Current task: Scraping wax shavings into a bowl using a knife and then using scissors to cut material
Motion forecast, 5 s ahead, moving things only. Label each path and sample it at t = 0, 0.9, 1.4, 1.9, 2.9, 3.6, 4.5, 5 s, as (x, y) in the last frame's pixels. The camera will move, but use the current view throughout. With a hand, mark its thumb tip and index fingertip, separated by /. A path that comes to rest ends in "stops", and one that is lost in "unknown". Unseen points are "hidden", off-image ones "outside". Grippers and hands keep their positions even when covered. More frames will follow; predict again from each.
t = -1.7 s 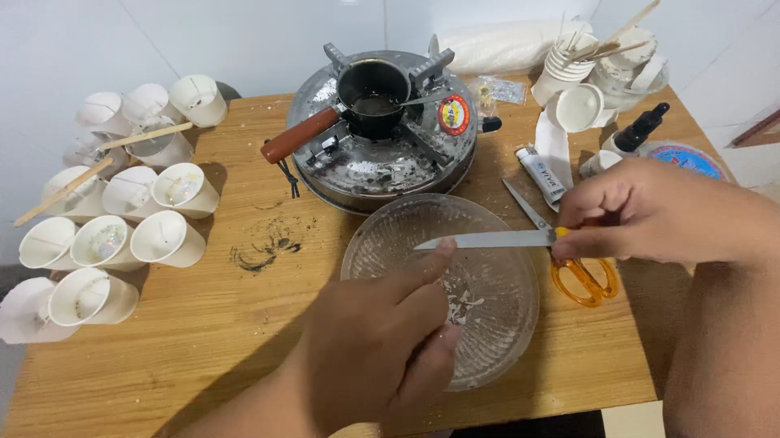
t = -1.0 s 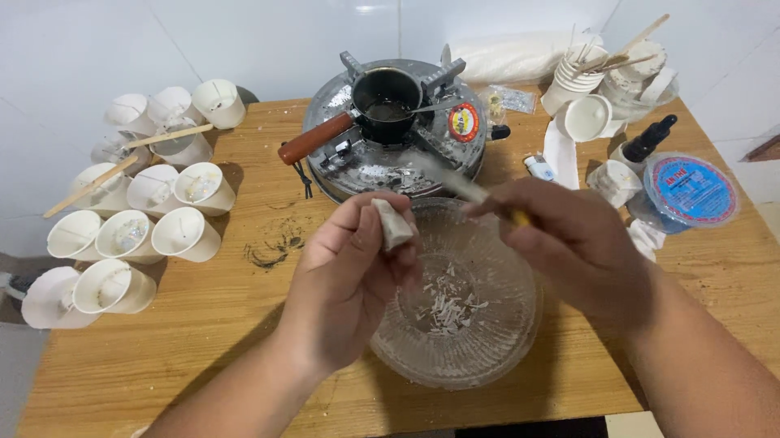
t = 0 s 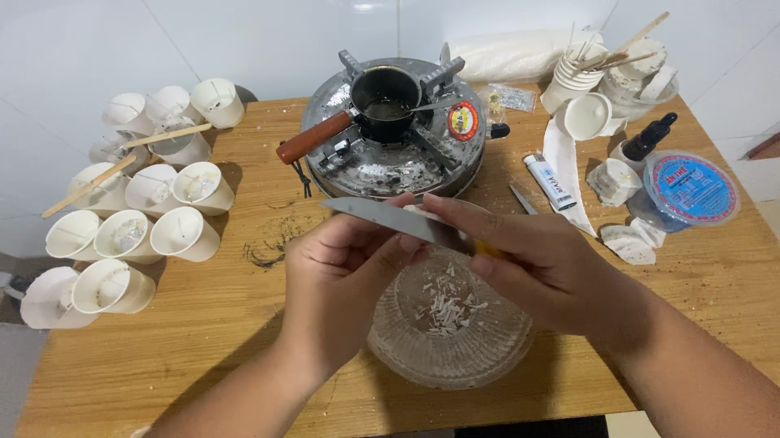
knife with orange handle: (441, 234) (436, 257) (435, 252) (432, 241) (430, 247) (437, 241) (434, 241) (435, 235)
small white wax block: (418, 213) (429, 227) (431, 228) (430, 226) (427, 225) (429, 227) (428, 224) (430, 254)
left hand: (413, 242)/(412, 212) (423, 247)/(431, 201) (422, 247)/(443, 206) (415, 249)/(430, 207) (416, 242)/(437, 207) (415, 251)/(434, 209) (411, 246)/(432, 207) (413, 250)/(428, 213)
right hand: (476, 262)/(431, 200) (474, 279)/(438, 194) (469, 275)/(433, 206) (472, 264)/(430, 207) (468, 271)/(431, 202) (474, 270)/(422, 206) (472, 264)/(431, 208) (471, 263)/(426, 208)

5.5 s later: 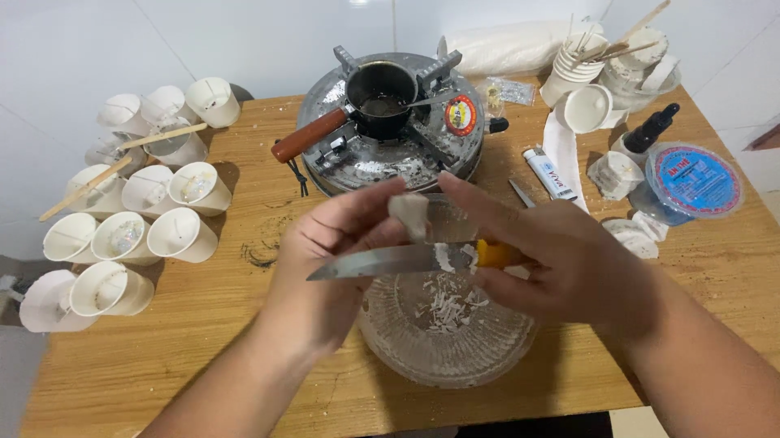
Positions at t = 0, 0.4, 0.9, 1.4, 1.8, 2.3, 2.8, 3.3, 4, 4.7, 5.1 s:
knife with orange handle: (436, 257) (478, 254) (465, 252) (473, 252) (471, 251) (473, 262) (474, 271) (478, 276) (488, 258) (526, 230) (478, 204)
small white wax block: (409, 215) (339, 173) (417, 239) (424, 241) hidden hidden hidden hidden hidden (352, 183) (409, 215)
left hand: (401, 226)/(402, 185) (333, 182)/(314, 144) (434, 274)/(453, 258) (431, 272)/(447, 249) (460, 286)/(441, 252) (429, 287)/(461, 267) (431, 291)/(449, 266) (447, 308)/(469, 267) (438, 306)/(452, 269) (368, 218)/(384, 191) (403, 234)/(401, 171)
right hand: (474, 272)/(454, 182) (507, 273)/(484, 233) (508, 263)/(494, 273) (508, 270)/(511, 249) (515, 269)/(487, 241) (513, 277)/(484, 258) (518, 282)/(485, 262) (508, 289)/(483, 271) (524, 271)/(500, 258) (576, 243)/(549, 224) (512, 239)/(465, 171)

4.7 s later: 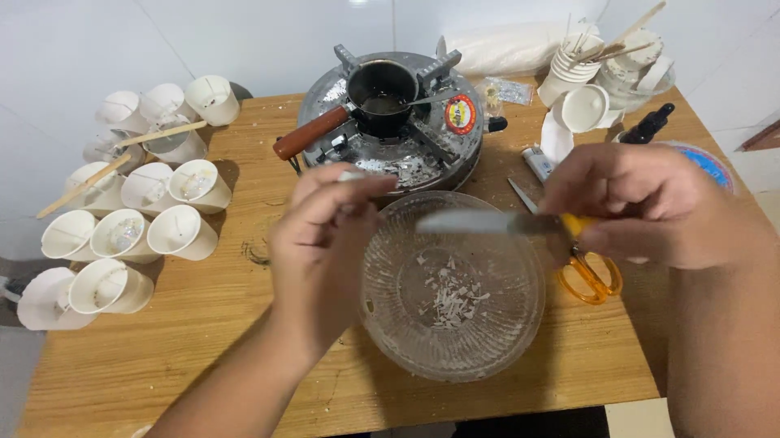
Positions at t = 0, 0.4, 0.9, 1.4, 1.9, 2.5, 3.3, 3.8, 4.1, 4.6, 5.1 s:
knife with orange handle: (526, 224) (480, 198) (440, 250) (438, 252) (434, 248) (439, 235) (440, 235) (437, 247) (440, 236) (436, 252) (439, 262)
small white wax block: (356, 178) (413, 209) (428, 220) (428, 224) (427, 224) hidden hidden (430, 225) (430, 226) (430, 228) (430, 234)
left hand: (371, 212)/(387, 185) (407, 227)/(403, 166) (425, 240)/(429, 189) (416, 236)/(416, 204) (420, 241)/(415, 210) (413, 242)/(418, 232) (413, 246)/(414, 243) (415, 233)/(419, 217) (412, 245)/(414, 250) (415, 237)/(419, 215) (416, 239)/(420, 220)
right hand: (576, 237)/(549, 218) (515, 231)/(468, 165) (472, 270)/(442, 187) (468, 277)/(436, 197) (467, 273)/(436, 200) (475, 267)/(434, 203) (475, 265)/(435, 206) (471, 273)/(433, 206) (474, 267)/(435, 208) (472, 282)/(434, 203) (476, 288)/(433, 208)

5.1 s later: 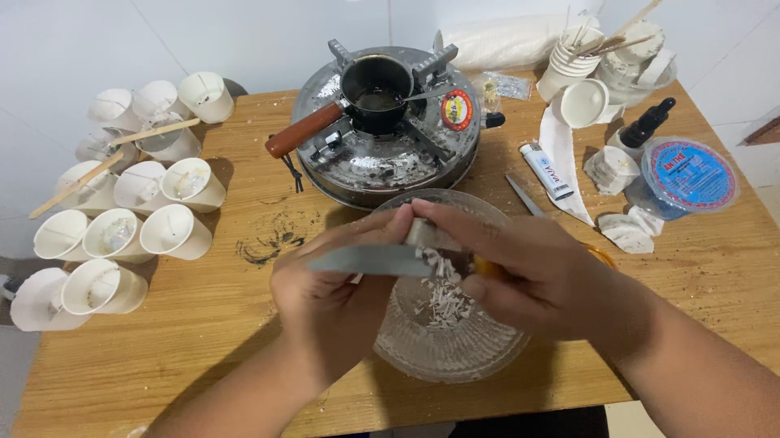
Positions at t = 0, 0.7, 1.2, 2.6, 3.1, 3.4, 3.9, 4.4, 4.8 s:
knife with orange handle: (431, 263) (430, 242) (433, 236) (437, 239) (432, 245) (436, 237) (432, 252) (436, 238) (433, 263)
left hand: (407, 239)/(411, 220) (406, 243)/(410, 245) (405, 246)/(409, 248) (405, 247)/(411, 245) (405, 244)/(411, 222) (405, 245)/(413, 255) (409, 237)/(419, 222) (403, 245)/(411, 254) (403, 240)/(407, 216)
right hand: (469, 289)/(425, 207) (465, 275)/(423, 211) (469, 266)/(428, 212) (474, 268)/(428, 208) (470, 273)/(428, 211) (474, 266)/(433, 211) (471, 281)/(429, 210) (477, 267)/(432, 213) (468, 287)/(426, 202)

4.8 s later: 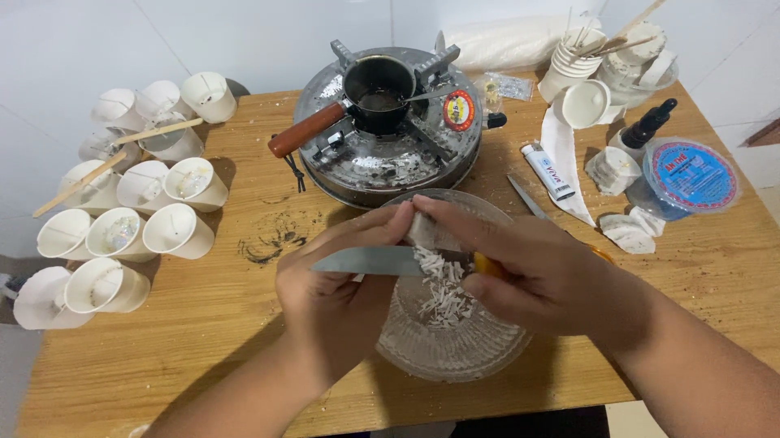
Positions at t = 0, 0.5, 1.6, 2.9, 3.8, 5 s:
knife with orange handle: (434, 263) (437, 243) (465, 246) (486, 251) (516, 252) (521, 242)
small white wax block: (423, 231) hidden (321, 178) (471, 316) (455, 306) (435, 288)
left hand: (404, 240)/(408, 216) (412, 246)/(417, 251) (337, 199)/(294, 136) (466, 312)/(475, 283) (452, 314)/(465, 286) (437, 302)/(458, 250)
right hand: (468, 286)/(426, 202) (473, 271)/(428, 210) (493, 255)/(455, 194) (530, 259)/(531, 249) (550, 266)/(548, 253) (546, 255)/(595, 281)

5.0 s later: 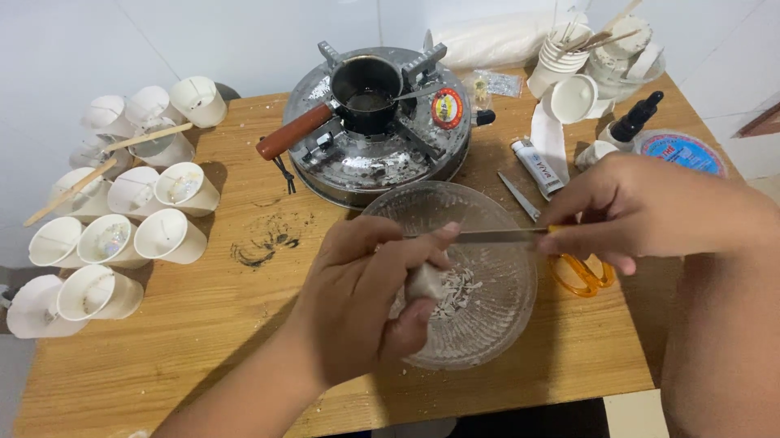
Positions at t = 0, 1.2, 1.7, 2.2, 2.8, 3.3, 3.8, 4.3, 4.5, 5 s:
knife with orange handle: (512, 236) (427, 260) (429, 256) (427, 255) (428, 251) (430, 235) (425, 254) (426, 253) (424, 250) (428, 234)
small white wax block: (424, 283) (413, 230) (410, 225) (406, 224) (406, 224) (407, 215) (404, 222) (404, 221) (404, 221) (408, 215)
left hand: (426, 297)/(446, 245) (413, 253)/(406, 210) (401, 236)/(405, 206) (398, 236)/(398, 199) (401, 248)/(398, 202) (399, 244)/(398, 206) (398, 236)/(394, 197) (399, 234)/(396, 198) (395, 233)/(397, 198) (399, 245)/(399, 208)
right hand: (536, 248)/(586, 273) (464, 277)/(426, 198) (466, 274)/(428, 197) (460, 268)/(425, 203) (465, 263)/(428, 207) (466, 248)/(427, 206) (459, 267)/(425, 203) (459, 264)/(423, 201) (459, 266)/(424, 202) (463, 246)/(426, 208)

